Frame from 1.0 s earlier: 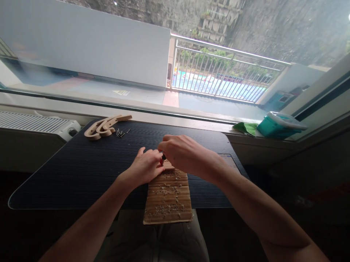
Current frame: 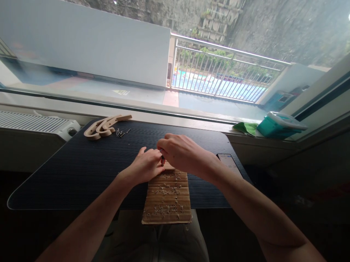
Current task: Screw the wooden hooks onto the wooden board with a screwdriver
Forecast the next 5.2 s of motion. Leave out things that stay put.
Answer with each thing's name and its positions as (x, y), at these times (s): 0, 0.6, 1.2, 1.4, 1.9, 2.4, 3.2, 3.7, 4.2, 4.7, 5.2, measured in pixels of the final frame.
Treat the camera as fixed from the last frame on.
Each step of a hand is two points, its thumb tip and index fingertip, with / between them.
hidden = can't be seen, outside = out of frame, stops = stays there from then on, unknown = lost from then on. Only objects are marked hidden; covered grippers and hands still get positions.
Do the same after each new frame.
wooden board: (167, 194) (167, 194) (173, 196) stops
right hand: (164, 150)/(163, 154) (168, 151)/(163, 154) (168, 152)/(163, 155) (169, 152)/(164, 155) (171, 154)/(166, 157) (166, 154)/(166, 155) stops

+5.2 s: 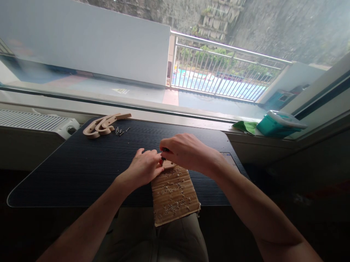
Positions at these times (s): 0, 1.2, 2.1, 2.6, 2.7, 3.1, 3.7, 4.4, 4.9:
left hand: (165, 166)/(163, 166) (162, 168)/(162, 163) (161, 167)/(164, 157) (158, 167)/(161, 156) (159, 167)/(161, 158) (160, 167)/(160, 161) (157, 167)/(161, 160) (156, 168)/(158, 163) (156, 168)/(158, 164)
right hand: (165, 152)/(168, 155) (165, 152)/(160, 149) (169, 152)/(160, 145) (164, 151)/(160, 145) (166, 152)/(162, 146) (164, 157)/(160, 151) (165, 154)/(162, 151) (167, 151)/(162, 150) (164, 149)/(160, 145)

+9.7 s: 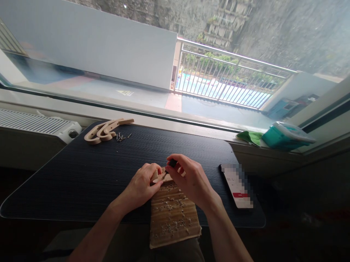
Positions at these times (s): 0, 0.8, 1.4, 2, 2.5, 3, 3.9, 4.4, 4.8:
black-handled screwdriver: (171, 165) (188, 180) (194, 179) (192, 165) (195, 167) (196, 169) (191, 173) (181, 174) (174, 174)
curved wooden hook: (166, 178) (170, 176) (173, 176) (172, 174) (174, 173) (174, 174) (172, 176) stops
left hand: (160, 181)/(159, 178) (162, 180)/(166, 166) (158, 185)/(163, 164) (168, 184)/(168, 170) (168, 183)/(168, 170) (165, 183)/(166, 167) (165, 180)/(167, 169) (165, 179)/(168, 158) (165, 179)/(171, 163)
right hand: (169, 169)/(166, 161) (185, 180)/(183, 177) (199, 182)/(193, 180) (185, 162)/(185, 168) (189, 162)/(187, 168) (190, 165)/(189, 167) (196, 177)/(186, 169) (187, 174)/(185, 179) (179, 172)/(177, 176)

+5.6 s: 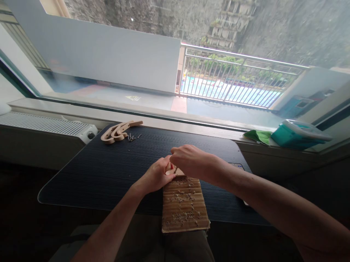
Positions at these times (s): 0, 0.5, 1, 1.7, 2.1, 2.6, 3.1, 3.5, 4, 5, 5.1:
black-handled screwdriver: (176, 170) (177, 169) (176, 169) (176, 169) (177, 167) (177, 165) (177, 162) stops
right hand: (179, 165)/(179, 168) (179, 163)/(177, 164) (177, 162)/(179, 165) (178, 163)/(179, 165) (180, 162)/(181, 166) (180, 162)/(179, 163) (177, 160)/(177, 160) (175, 162)/(180, 160) stops

